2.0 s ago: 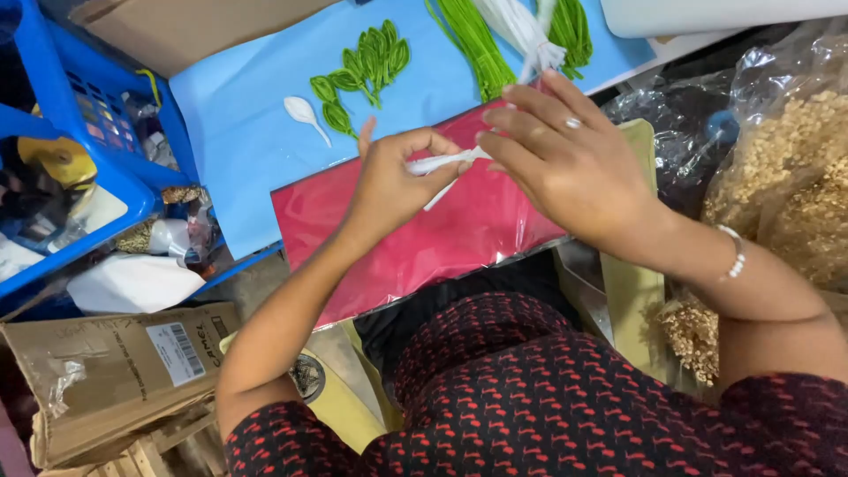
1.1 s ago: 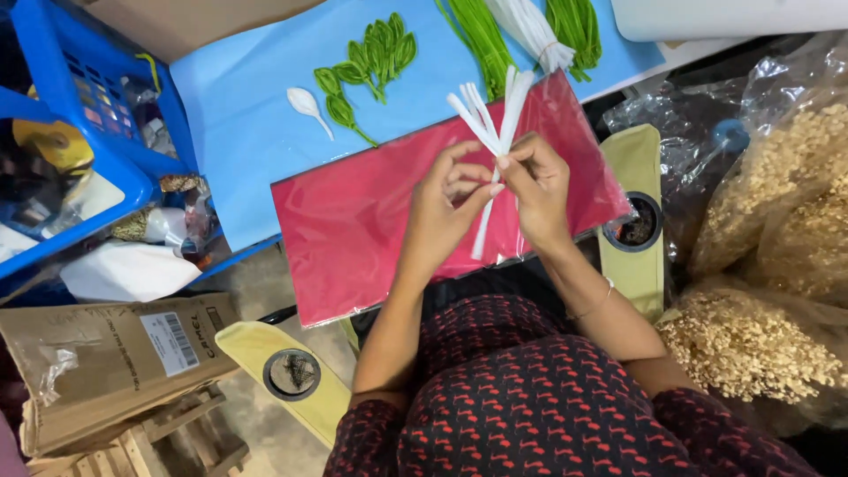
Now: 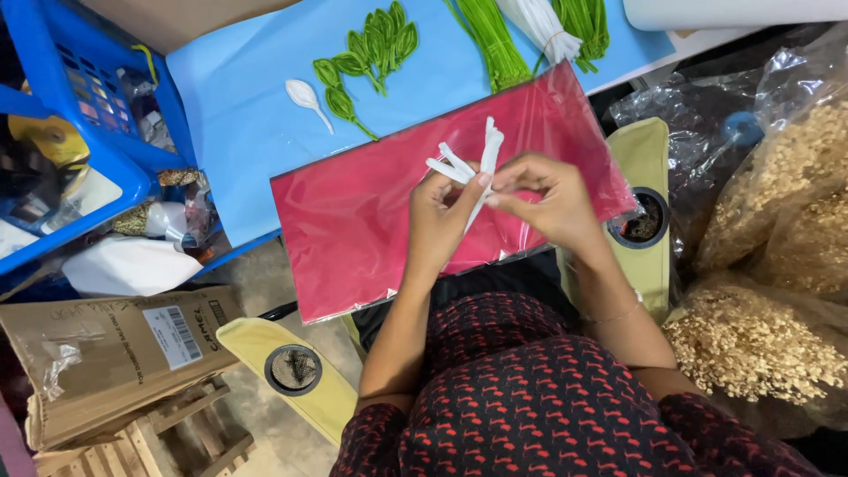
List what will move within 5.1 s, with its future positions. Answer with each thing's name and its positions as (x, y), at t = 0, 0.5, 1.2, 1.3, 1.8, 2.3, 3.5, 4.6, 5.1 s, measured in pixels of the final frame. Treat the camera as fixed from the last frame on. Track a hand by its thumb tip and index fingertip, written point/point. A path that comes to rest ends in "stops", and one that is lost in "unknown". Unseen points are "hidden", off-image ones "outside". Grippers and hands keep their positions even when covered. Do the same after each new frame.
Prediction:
white pipe cleaner petal with two long ends: (482, 180) (508, 199) (495, 191) (503, 192) (505, 191) (500, 198) (494, 222) (484, 204) (471, 192)
left hand: (488, 180)/(486, 174) (519, 216)/(506, 175) (500, 184)/(492, 178) (501, 182)/(499, 174) (508, 193)/(500, 175) (511, 192)/(508, 173) (509, 230)/(517, 222) (506, 210)/(476, 227) (488, 200)/(486, 177)
right hand: (486, 203)/(491, 179) (520, 141)/(531, 118) (515, 148)/(533, 122) (531, 140)/(551, 113) (528, 142)/(530, 118) (514, 166)/(511, 141) (522, 194)/(519, 184) (534, 169)/(529, 177) (525, 124)/(509, 103)

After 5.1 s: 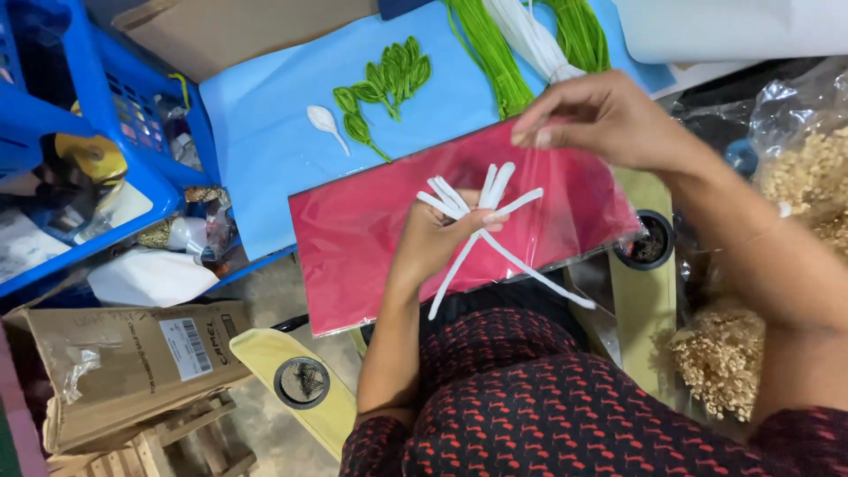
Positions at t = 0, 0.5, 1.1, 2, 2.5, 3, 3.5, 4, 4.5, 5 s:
white pipe cleaner petal with two long ends: (480, 209) (484, 198) (467, 195) (482, 205) (485, 199) (497, 185) (502, 171) (508, 167) (511, 165) (507, 178)
left hand: (495, 217)/(494, 195) (504, 197)/(501, 184) (486, 194)/(482, 178) (502, 214)/(502, 198) (511, 217)/(514, 212) (478, 193)/(487, 173) (491, 174)/(487, 152) (503, 171)/(500, 158) (507, 159)/(507, 163) (530, 189)/(531, 179)
right hand: (530, 147)/(515, 127) (494, 164)/(490, 149) (495, 147)/(494, 114) (493, 176)/(486, 149) (479, 193)/(473, 159) (504, 143)/(508, 112) (512, 136)/(522, 115) (514, 140)/(508, 122) (514, 136)/(509, 117) (497, 151)/(499, 137)

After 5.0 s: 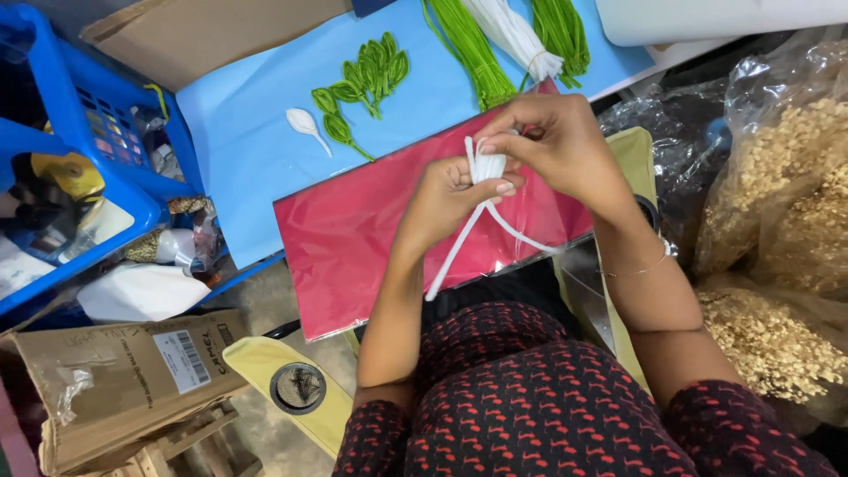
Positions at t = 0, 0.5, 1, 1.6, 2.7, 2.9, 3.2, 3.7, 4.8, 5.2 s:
white pipe cleaner petal with two long ends: (486, 172) (478, 177) (481, 184) (485, 195) (494, 202) (493, 198) (491, 191) (492, 191) (521, 168) (518, 161)
left hand: (510, 181)/(512, 172) (502, 195)/(509, 181) (502, 203)/(513, 186) (501, 216)/(520, 202) (518, 224)/(520, 216) (517, 216)/(521, 213) (509, 208)/(520, 200) (515, 199)/(521, 196) (494, 197)/(487, 187) (496, 176)/(485, 167)
right hand: (474, 146)/(475, 131) (493, 148)/(495, 142) (495, 147)/(510, 111) (507, 171)/(512, 165) (503, 172)/(505, 170) (489, 181)/(480, 152) (500, 155)/(482, 110) (475, 203)/(454, 193) (514, 130)/(481, 135) (515, 124)/(487, 112)

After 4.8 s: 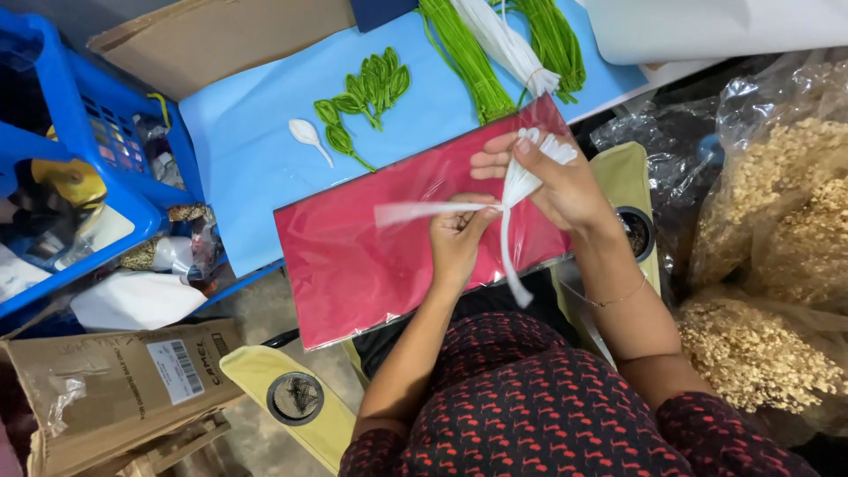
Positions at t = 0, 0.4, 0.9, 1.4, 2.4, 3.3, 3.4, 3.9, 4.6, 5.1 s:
white pipe cleaner petal with two long ends: (523, 179) (522, 172) (520, 178) (518, 186) (497, 177) (495, 195) (495, 197) (488, 196) (468, 191) (473, 199)
left hand: (497, 207)/(489, 198) (499, 187)/(489, 178) (499, 185)/(498, 170) (507, 211)/(488, 181) (484, 195)/(477, 176) (485, 213)/(474, 199) (482, 218)/(469, 208) (495, 222)/(511, 205) (476, 221)/(489, 207) (481, 235)/(505, 218)
right hand: (518, 142)/(485, 147) (519, 136)/(491, 125) (506, 147)/(484, 125) (527, 137)/(505, 149) (492, 136)/(473, 138) (473, 161)/(457, 181) (466, 163)/(456, 182) (464, 175)/(442, 201) (471, 188)/(472, 156) (471, 196)/(463, 170)

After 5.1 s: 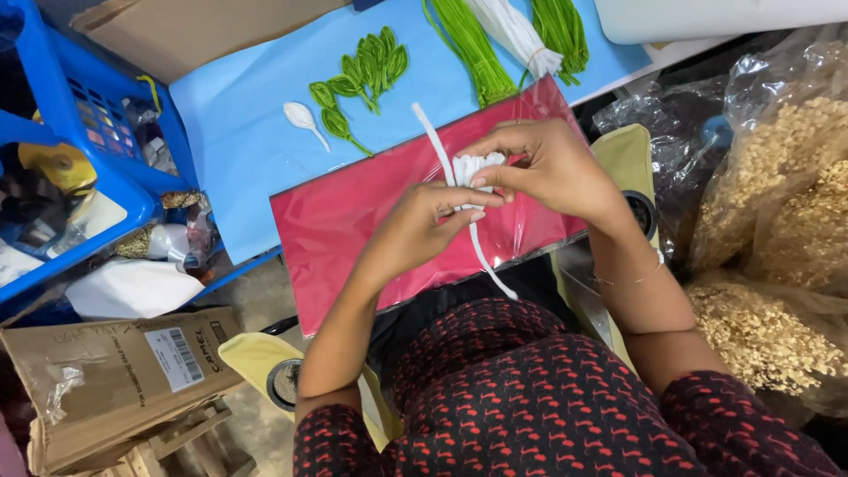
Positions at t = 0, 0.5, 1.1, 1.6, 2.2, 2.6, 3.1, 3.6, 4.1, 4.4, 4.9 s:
white pipe cleaner petal with two long ends: (474, 182) (480, 195) (476, 190) (485, 192) (466, 188) (463, 188) (446, 193) (424, 223) (423, 217) (436, 187) (450, 179)
left hand: (483, 218)/(508, 201) (502, 227)/(529, 221) (477, 221)/(496, 202) (497, 223)/(512, 197) (488, 221)/(504, 191) (485, 218)/(498, 184) (474, 220)/(476, 184) (446, 240)/(447, 213) (447, 237)/(445, 204) (465, 208)/(448, 165) (479, 202)/(465, 158)
right hand: (472, 179)/(464, 152) (461, 178)/(459, 169) (464, 163)/(469, 159) (474, 157)/(475, 157) (482, 162)/(484, 146) (477, 173)/(469, 151) (492, 169)/(488, 137) (635, 459)/(598, 455) (647, 446)/(580, 452) (517, 179)/(519, 144) (495, 195)/(496, 192)

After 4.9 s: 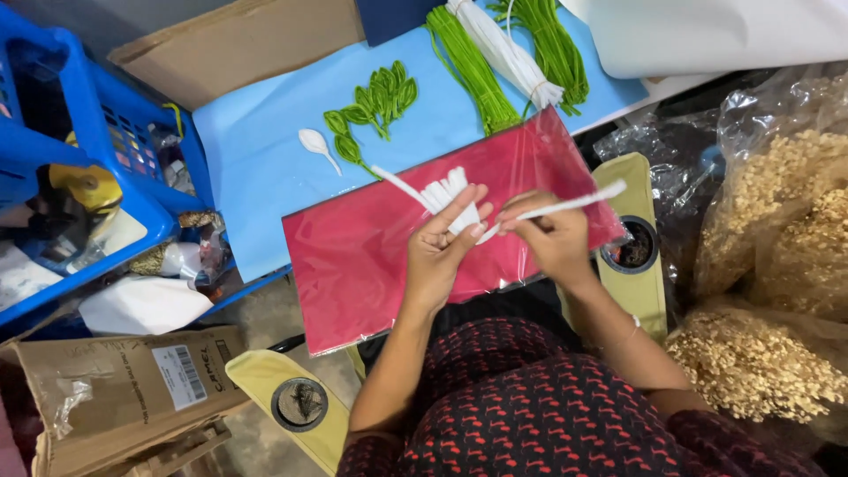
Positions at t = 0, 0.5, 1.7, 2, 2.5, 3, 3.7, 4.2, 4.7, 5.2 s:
white pipe cleaner petal with two long ends: (456, 205) (492, 231) (484, 222) (503, 224) (509, 229) (504, 236) (504, 227) (492, 206) (491, 204) (500, 192)
left hand: (483, 228)/(471, 187) (512, 263)/(523, 225) (500, 248)/(513, 213) (506, 250)/(519, 226) (511, 259)/(527, 231) (507, 258)/(528, 232) (504, 257)/(528, 231) (500, 235)/(521, 202) (503, 231)/(527, 200) (516, 221)/(531, 189)
right hand: (499, 221)/(499, 218) (520, 207)/(522, 208) (504, 205)/(503, 191) (487, 218)/(473, 203) (487, 199)/(498, 210) (501, 228)/(495, 209) (532, 230)/(506, 203) (518, 195)/(512, 170) (513, 188)/(501, 169) (509, 173)/(495, 159)

